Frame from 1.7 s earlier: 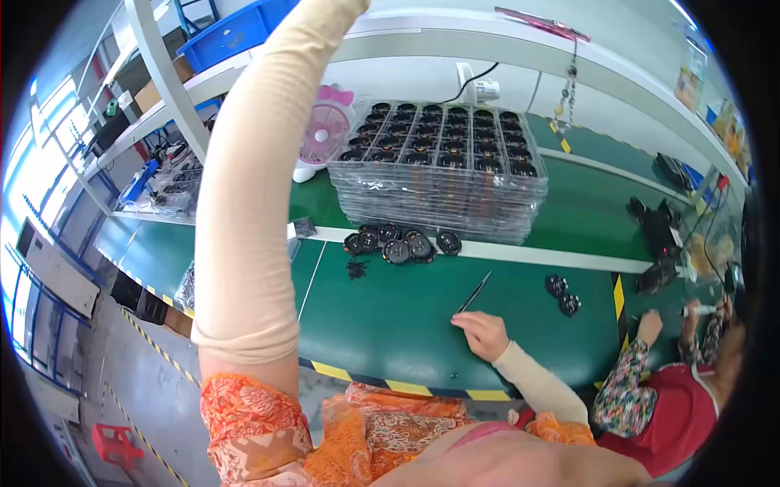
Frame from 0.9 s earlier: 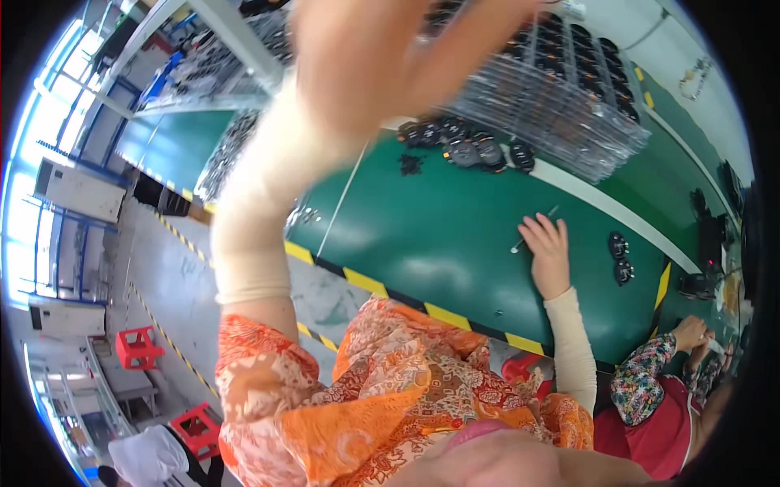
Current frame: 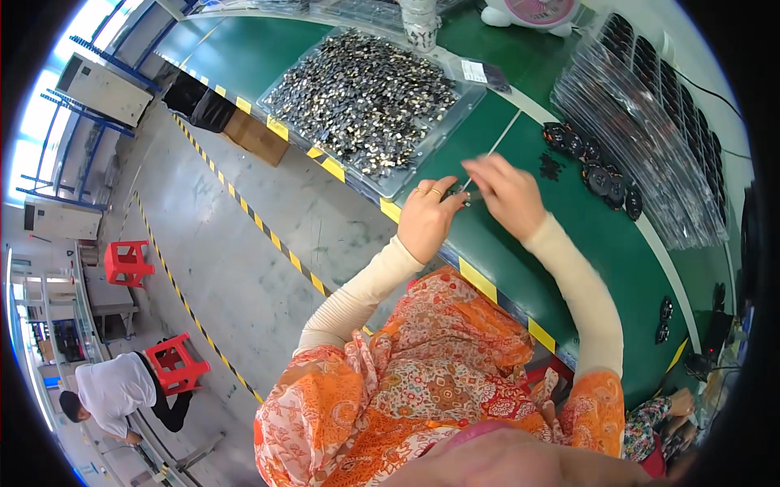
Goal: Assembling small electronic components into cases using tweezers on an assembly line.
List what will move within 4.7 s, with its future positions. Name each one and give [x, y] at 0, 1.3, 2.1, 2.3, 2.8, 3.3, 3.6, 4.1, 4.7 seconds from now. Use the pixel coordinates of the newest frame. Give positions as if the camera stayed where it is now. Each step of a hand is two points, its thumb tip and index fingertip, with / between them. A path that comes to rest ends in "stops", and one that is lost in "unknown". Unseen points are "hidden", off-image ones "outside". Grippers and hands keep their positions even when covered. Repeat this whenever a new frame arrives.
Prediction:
metal tweezers: hidden hidden [566, 255] [622, 254] [625, 264] [562, 187] [542, 249] [622, 282] [587, 207]
small black flex circuit: hidden [528, 229] [549, 264] stops
small black flex circuit: hidden [493, 240] [509, 234] [513, 232] [523, 228] stops
left hand: [455, 207]/[462, 195] [440, 189]/[447, 172] [518, 253]/[538, 238] [516, 251]/[528, 226] [504, 238]/[513, 227] [498, 225]/[506, 219] [469, 204]/[476, 193] [513, 263]/[529, 250] [524, 288]/[538, 267]
right hand: [473, 180]/[467, 165] [543, 235]/[541, 213] [556, 258]/[555, 247] [608, 238]/[592, 230] [650, 221]/[633, 222] [590, 149]/[559, 147] [554, 209]/[527, 220] [628, 270]/[615, 266] [573, 206]/[571, 194]

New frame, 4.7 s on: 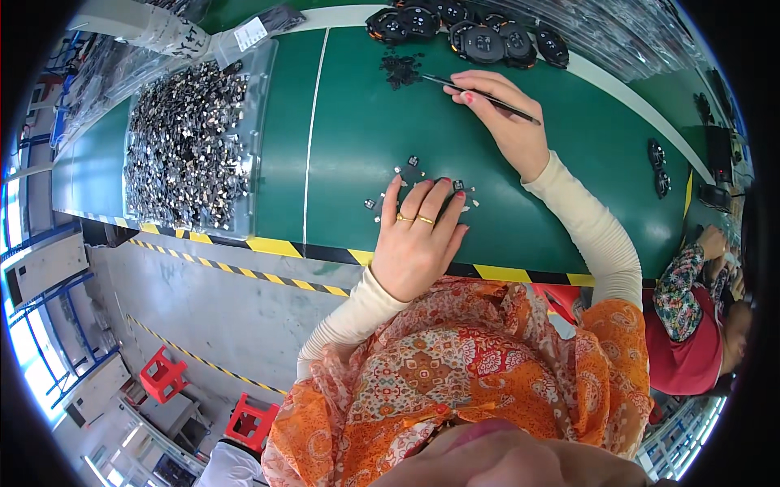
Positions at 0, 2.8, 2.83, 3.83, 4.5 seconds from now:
metal tweezers: [480, 97] hidden hidden [734, 184] [712, 138]
left hand: [458, 229]/[460, 199] [600, 357]/[626, 331] [621, 347]/[645, 316] unknown

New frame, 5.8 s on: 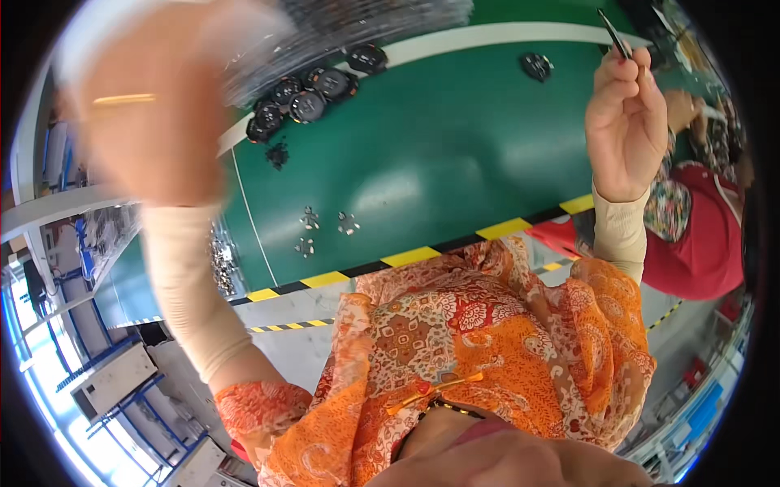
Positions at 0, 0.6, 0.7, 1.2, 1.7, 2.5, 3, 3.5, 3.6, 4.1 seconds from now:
metal tweezers: [619, 44] [641, 146] [646, 143] [529, 90] [426, 70] [387, 99] [606, 127] [624, 145] [624, 146] [594, 126]
white tissue sheet: [213, 30] [417, 197] [416, 196] [504, 177] [486, 191] [496, 196] [481, 195] [450, 149] [459, 136] [486, 155]
left hand: [281, 83]/[296, 35] [439, 269]/[436, 234] [443, 248]/[433, 203] [519, 234]/[534, 190] [468, 251]/[452, 195] [460, 249]/[463, 221] [490, 229]/[496, 194] [465, 171]/[470, 131] [480, 173]/[485, 134] [496, 183]/[507, 159]
right hand: [643, 85]/[635, 55] [657, 182]/[661, 161] [660, 179]/[665, 160] [676, 112]/[680, 76] [386, 51]/[370, 39] [379, 97]/[367, 86] [576, 110]/[577, 94] [638, 153]/[641, 131] [629, 145]/[629, 120] [608, 143]/[604, 115]

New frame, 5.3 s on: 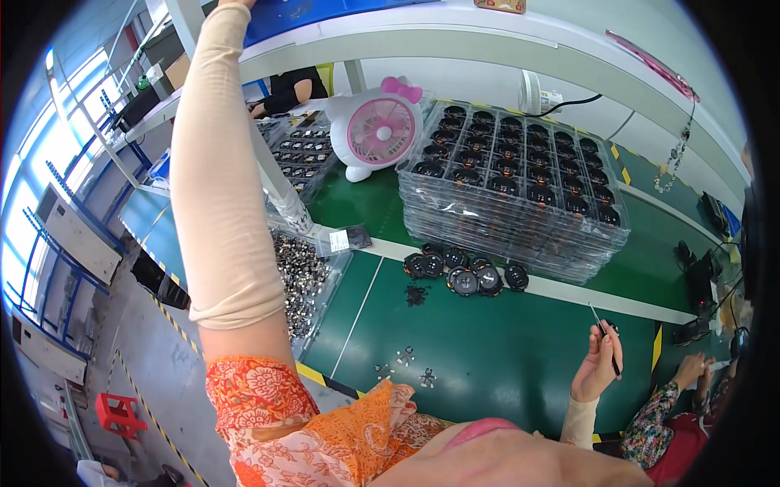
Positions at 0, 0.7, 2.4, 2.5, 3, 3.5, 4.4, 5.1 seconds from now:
metal tweezers: [604, 337] [593, 336] [543, 340] [531, 348] [500, 388] [490, 385] [470, 387] [480, 375]
left hand: outside [178, 17]/[179, 18] unknown
right hand: [610, 340]/[607, 325] [597, 339]/[594, 321] [547, 342]/[543, 329] [535, 347]/[530, 336] [501, 386]/[493, 377] [489, 386]/[478, 379] [467, 390]/[455, 383] [477, 373]/[468, 369]

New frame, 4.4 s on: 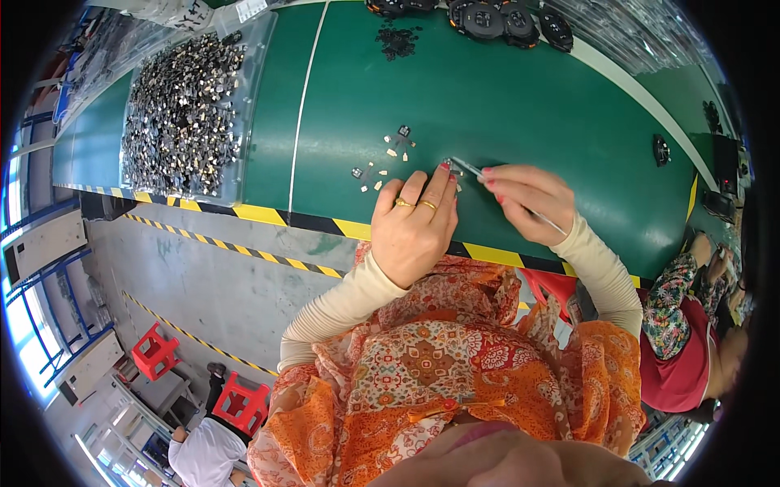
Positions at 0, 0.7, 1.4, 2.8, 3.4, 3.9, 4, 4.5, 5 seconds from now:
metal tweezers: [506, 195] [518, 174] [528, 172] [545, 153] [507, 200] [504, 206] stops
left hand: [445, 203]/[450, 179] [430, 195]/[442, 172] outside outside [440, 204]/[448, 180] [444, 209]/[450, 187] stops
right hand: [499, 199]/[484, 190] [513, 170]/[500, 165] [523, 173]/[513, 165] [538, 158]/[527, 140] [502, 198]/[487, 190] [504, 207]/[488, 200] [503, 208]/[488, 200] [497, 219]/[483, 205] [497, 213]/[484, 199]

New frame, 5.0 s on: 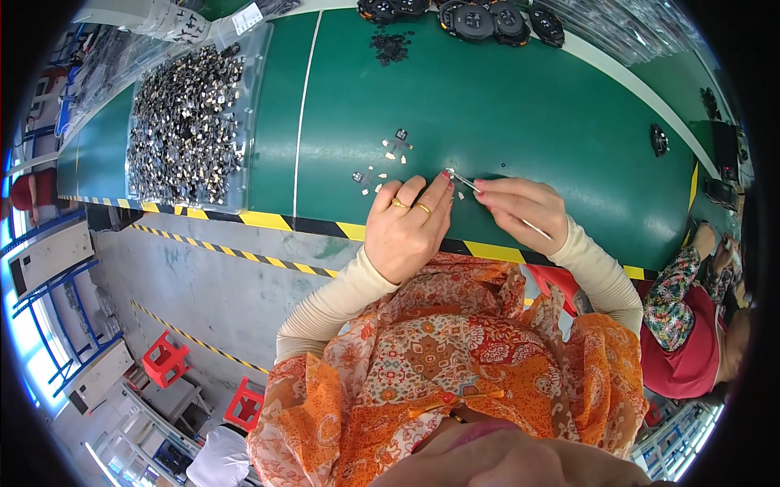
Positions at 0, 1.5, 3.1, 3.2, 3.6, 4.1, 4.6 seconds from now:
metal tweezers: [498, 203] [454, 172] [467, 68] [468, 67] [472, 78] [417, 169] [420, 175]
small black flex circuit: [397, 146] [416, 170] [408, 167] stops
small black flex circuit: [368, 179] hidden [364, 179] [369, 179] [382, 177] [391, 175] [389, 180]
left hand: [440, 207]/[446, 188] [417, 194]/[420, 171] [385, 214]/[381, 192] [383, 214]/[379, 192] [388, 208]/[389, 188] stops
right hand: [496, 212]/[482, 199] [476, 197]/[456, 184] [457, 73]/[441, 55] [457, 68]/[443, 50] [460, 72]/[446, 57] [452, 192]/[429, 181] [451, 195]/[429, 188]

